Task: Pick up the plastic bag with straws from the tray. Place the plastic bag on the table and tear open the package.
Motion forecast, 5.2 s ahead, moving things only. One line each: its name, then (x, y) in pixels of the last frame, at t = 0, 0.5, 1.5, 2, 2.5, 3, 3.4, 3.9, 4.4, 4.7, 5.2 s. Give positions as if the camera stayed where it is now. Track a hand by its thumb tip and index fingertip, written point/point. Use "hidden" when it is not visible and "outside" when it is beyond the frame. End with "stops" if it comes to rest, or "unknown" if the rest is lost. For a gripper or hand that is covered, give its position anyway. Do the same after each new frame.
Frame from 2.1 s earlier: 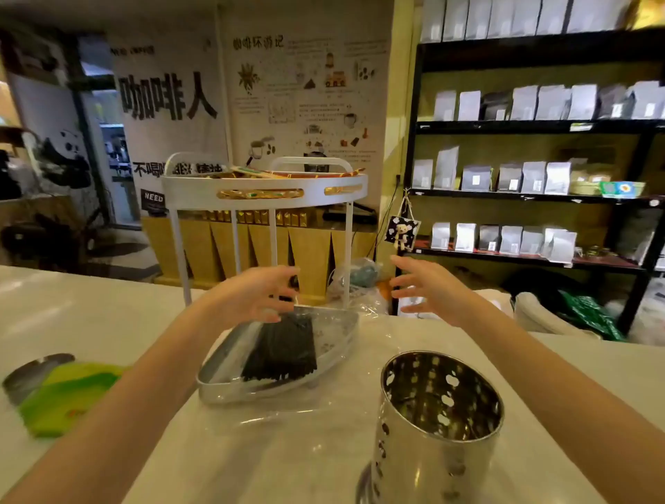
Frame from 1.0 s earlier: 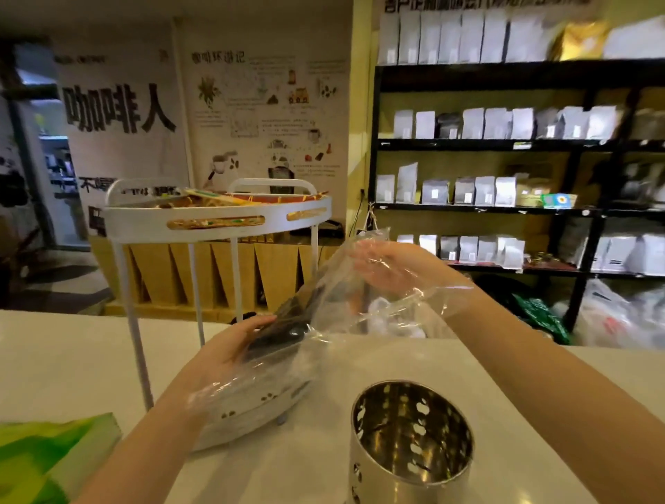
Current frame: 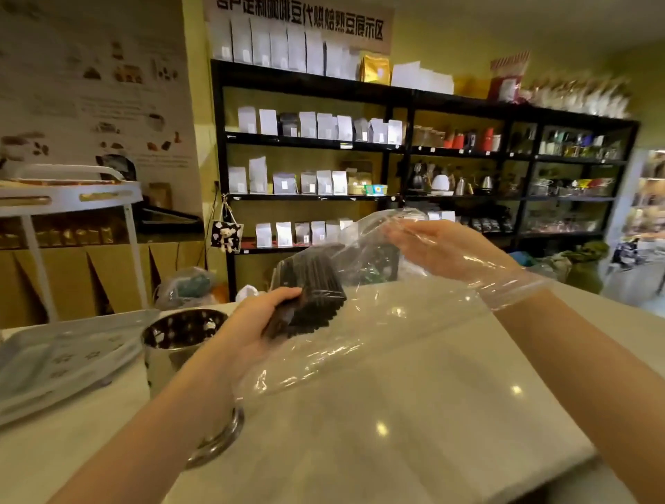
clear plastic bag: (379, 301) (364, 418) (359, 414) (362, 415) (367, 421) (366, 443) (363, 449) (380, 474) (385, 470) (379, 466) (365, 447)
bundle of black straws: (309, 291) (304, 389) (298, 400) (298, 400) (298, 400) (298, 400) (298, 400) (298, 400) (298, 400) (308, 404) (305, 395)
left hand: (302, 295)/(305, 300) (306, 392)/(277, 373) (410, 408)/(419, 405) (403, 414)/(421, 412) (409, 415)/(420, 421) (386, 469)/(388, 465) (345, 415)/(366, 452) (370, 487)/(375, 459) (372, 492)/(377, 466) (314, 408)/(306, 377) (311, 419)/(282, 385)
right hand: (387, 226)/(373, 228) (402, 365)/(393, 353) (446, 396)/(454, 420) (455, 431)/(453, 415) (472, 444)/(471, 436) (418, 453)/(403, 400) (385, 459)/(383, 457) outside (423, 497)/(411, 494) (404, 387)/(395, 386) (384, 382)/(396, 375)

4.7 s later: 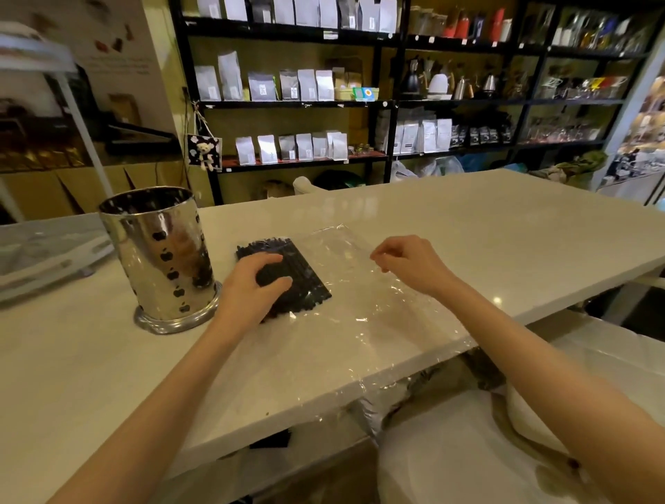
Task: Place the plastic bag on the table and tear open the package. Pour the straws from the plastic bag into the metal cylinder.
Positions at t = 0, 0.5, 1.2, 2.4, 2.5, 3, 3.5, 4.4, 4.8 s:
clear plastic bag: (348, 312) (340, 310) (350, 261) (197, 88) (192, 97) (200, 107) (199, 96) (169, 72) (164, 72)
bundle of black straws: (286, 276) (284, 274) (287, 260) (112, 106) (105, 105) (121, 79) (130, 73) (73, 37) (88, 66)
left hand: (289, 275)/(281, 251) (288, 289)/(261, 264) (279, 267)/(269, 270) (113, 88)/(127, 94) (108, 93)/(121, 100) (137, 82)/(140, 86) (152, 91)/(152, 87) (124, 91)/(86, 45) (125, 102)/(83, 46)
right hand: (378, 256)/(369, 258) (362, 262)/(374, 255) (319, 164)/(319, 174) outside outside outside/(207, 6) outside/(206, 7) (220, 33)/(223, 36) (221, 36)/(222, 41)

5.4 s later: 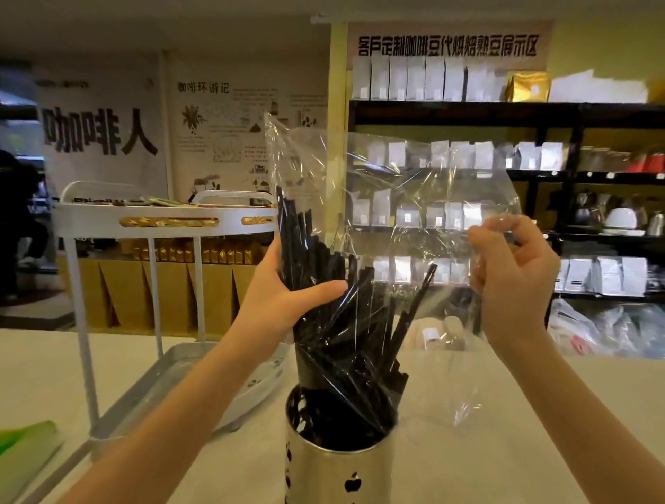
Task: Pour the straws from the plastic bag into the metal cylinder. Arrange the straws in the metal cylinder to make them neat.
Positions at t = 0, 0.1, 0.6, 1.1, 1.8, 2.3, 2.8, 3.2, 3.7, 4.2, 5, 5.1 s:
clear plastic bag: (395, 265) (396, 267) (402, 243) (417, 189) (450, 129) outside outside outside outside outside stops
bundle of black straws: (338, 327) (338, 329) (344, 391) (344, 391) (344, 391) (344, 391) (344, 391) (344, 391) (344, 391) (344, 391) (369, 400) (370, 400)
left hand: (348, 292)/(324, 233) (347, 291)/(323, 231) (346, 269)/(317, 201) (336, 186)/(317, 147) (352, 163)/(344, 142) (548, 277)/(502, 192) outside/(525, 498) outside outside outside/(520, 469) (415, 366)/(411, 336) (409, 371)/(403, 337)
right hand: (474, 226)/(481, 237) (479, 227)/(484, 238) (484, 223)/(489, 234) (506, 172)/(505, 183) (545, 124)/(544, 133) outside outside (644, 498)/(638, 480) outside/(609, 495) (533, 445)/(518, 419) outside outside

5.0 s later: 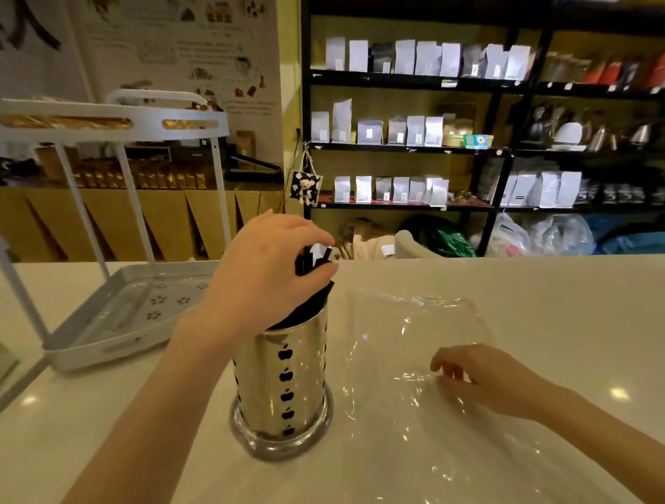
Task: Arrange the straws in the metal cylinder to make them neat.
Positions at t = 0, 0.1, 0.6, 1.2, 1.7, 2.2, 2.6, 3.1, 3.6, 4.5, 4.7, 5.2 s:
bundle of black straws: (301, 291) (302, 291) (283, 293) (285, 297) (277, 289) stops
single black straw: hidden hidden (323, 263) (364, 219) (237, 205) (246, 256) hidden hidden hidden hidden hidden hidden
single black straw: hidden hidden hidden hidden hidden hidden (330, 269) (379, 196) (200, 206) hidden hidden hidden
single black straw: hidden hidden hidden hidden hidden hidden hidden hidden hidden (328, 265) (361, 220) (282, 186)
left hand: (340, 259)/(340, 235) (335, 263)/(333, 236) (306, 273)/(308, 247) (309, 267)/(323, 255) (136, 175)/(138, 149) (258, 241)/(276, 210) (277, 249)/(288, 229) (277, 247)/(295, 217) (113, 154)/(112, 122) (290, 251)/(290, 274) (284, 241)/(310, 237) (218, 196)/(222, 166)
right hand: (437, 373)/(427, 367) (430, 376)/(419, 365) (319, 235)/(313, 237) (409, 158)/(397, 153) (333, 231)/(324, 224) (310, 261)/(332, 283) (321, 237)/(319, 255) (496, 135)/(463, 148) (301, 250)/(290, 247) (329, 223)/(321, 217) (417, 148)/(415, 137) (391, 177)/(383, 169)

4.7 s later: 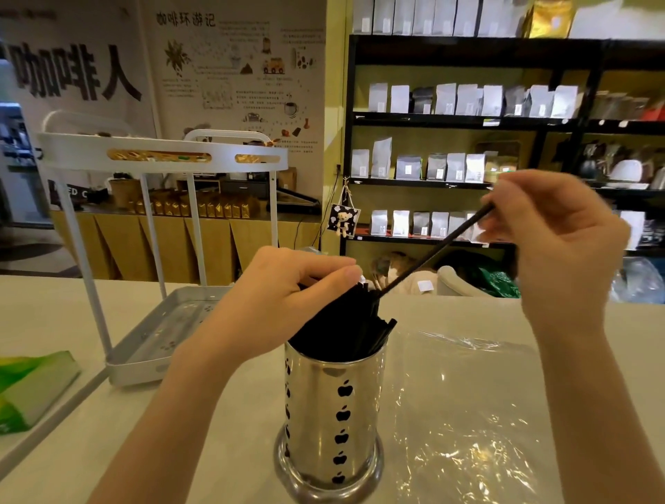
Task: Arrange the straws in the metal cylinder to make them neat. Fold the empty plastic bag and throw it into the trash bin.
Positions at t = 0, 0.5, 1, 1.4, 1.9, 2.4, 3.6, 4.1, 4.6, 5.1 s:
clear plastic bag: (473, 426) (473, 426) (473, 426) (473, 426) (473, 426) outside outside outside outside outside
single black straw: (433, 253) (355, 216) (314, 257) hidden hidden hidden hidden hidden hidden hidden
left hand: (360, 270)/(378, 268) (298, 223)/(303, 195) (312, 228)/(304, 167) (356, 291)/(367, 283) (437, 279)/(465, 251) outside/(520, 461) (504, 475)/(446, 404) (505, 437)/(501, 411) (551, 418)/(560, 412) outside/(544, 248)
right hand: (499, 181)/(498, 169) (466, 210)/(456, 202) (384, 263)/(375, 272) (378, 257)/(357, 255) (485, 233)/(459, 234) (599, 366)/(576, 369) outside outside outside outside

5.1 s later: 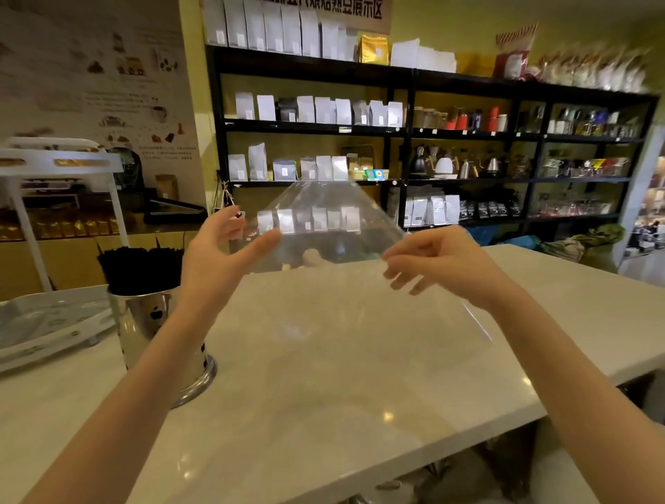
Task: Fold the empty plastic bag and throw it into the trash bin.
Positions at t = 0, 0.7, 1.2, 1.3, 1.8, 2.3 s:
clear plastic bag: (332, 249) (346, 341) (247, 449) outside outside outside
left hand: (281, 229)/(245, 202) (286, 314)/(264, 283) (170, 449)/(178, 395) outside/(99, 484) outside outside
right hand: (390, 261)/(380, 259) (384, 307)/(402, 269) (304, 410)/(300, 372) (262, 449)/(266, 416) outside outside

